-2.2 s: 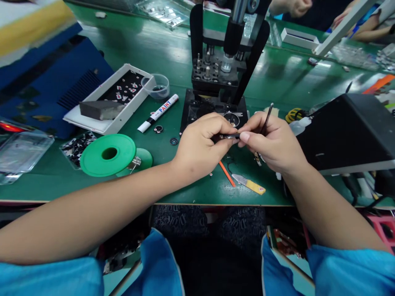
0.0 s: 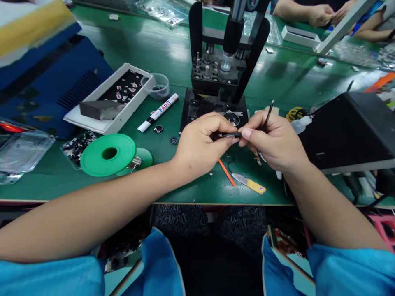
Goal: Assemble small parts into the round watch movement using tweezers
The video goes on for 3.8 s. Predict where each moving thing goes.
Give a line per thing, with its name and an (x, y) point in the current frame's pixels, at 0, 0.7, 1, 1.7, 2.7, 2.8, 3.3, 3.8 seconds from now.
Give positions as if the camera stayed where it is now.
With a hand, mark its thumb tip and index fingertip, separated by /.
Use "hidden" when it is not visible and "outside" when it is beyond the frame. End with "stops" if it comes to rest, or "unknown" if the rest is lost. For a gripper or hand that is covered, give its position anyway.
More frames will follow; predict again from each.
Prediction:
black tweezers: (265, 127) (263, 127) (264, 127) (256, 127) (261, 127) stops
left hand: (232, 139)/(235, 139) (232, 139)/(234, 138) (233, 139)/(235, 138) (232, 138)/(240, 137) (238, 140)/(244, 137) stops

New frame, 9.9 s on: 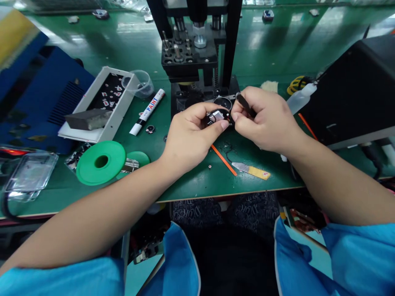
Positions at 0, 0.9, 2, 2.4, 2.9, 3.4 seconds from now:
left hand: (232, 124)/(227, 114) (235, 123)/(236, 113) (235, 126)/(238, 116) stops
right hand: (232, 116)/(239, 118) (225, 121)/(223, 120) (232, 124)/(234, 124) (230, 122)/(234, 126) (229, 122)/(235, 128) (231, 118)/(236, 125)

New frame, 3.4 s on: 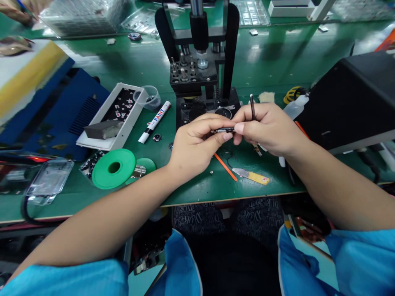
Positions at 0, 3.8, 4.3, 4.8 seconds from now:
right hand: (230, 128)/(235, 134) (227, 126)/(243, 124) (226, 127)/(239, 126) (224, 127)/(240, 127)

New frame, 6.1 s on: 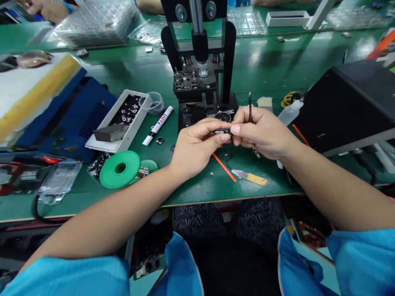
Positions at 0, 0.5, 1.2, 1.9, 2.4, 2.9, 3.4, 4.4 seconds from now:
left hand: (236, 137)/(234, 128) (235, 135)/(233, 125) (236, 133)/(229, 122) (232, 133)/(227, 128) (228, 132)/(227, 125) (232, 134)/(236, 126) stops
right hand: (223, 131)/(238, 131) (224, 129)/(237, 129) (230, 124)/(232, 124) (232, 127)/(237, 129) (229, 127)/(232, 128) (229, 131)/(235, 130) (228, 134)/(236, 131) (226, 134)/(236, 131)

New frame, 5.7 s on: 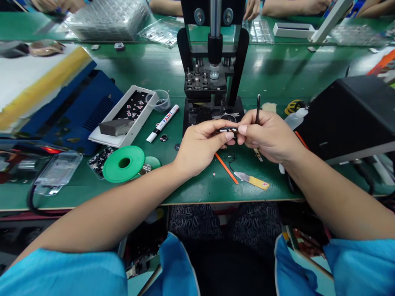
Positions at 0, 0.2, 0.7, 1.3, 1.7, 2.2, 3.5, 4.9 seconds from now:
left hand: (238, 133)/(239, 125) (241, 132)/(237, 125) (238, 128)/(233, 124) (238, 134)/(239, 126) (237, 135)/(238, 128) (240, 131)/(238, 123) (237, 135)/(241, 128) (227, 136)/(232, 127)
right hand: (234, 129)/(242, 132) (230, 130)/(243, 131) (227, 132)/(236, 128) (230, 135)/(241, 133) (229, 136)/(240, 133) (231, 136)/(238, 131) (229, 137)/(241, 134) (237, 134)/(237, 134)

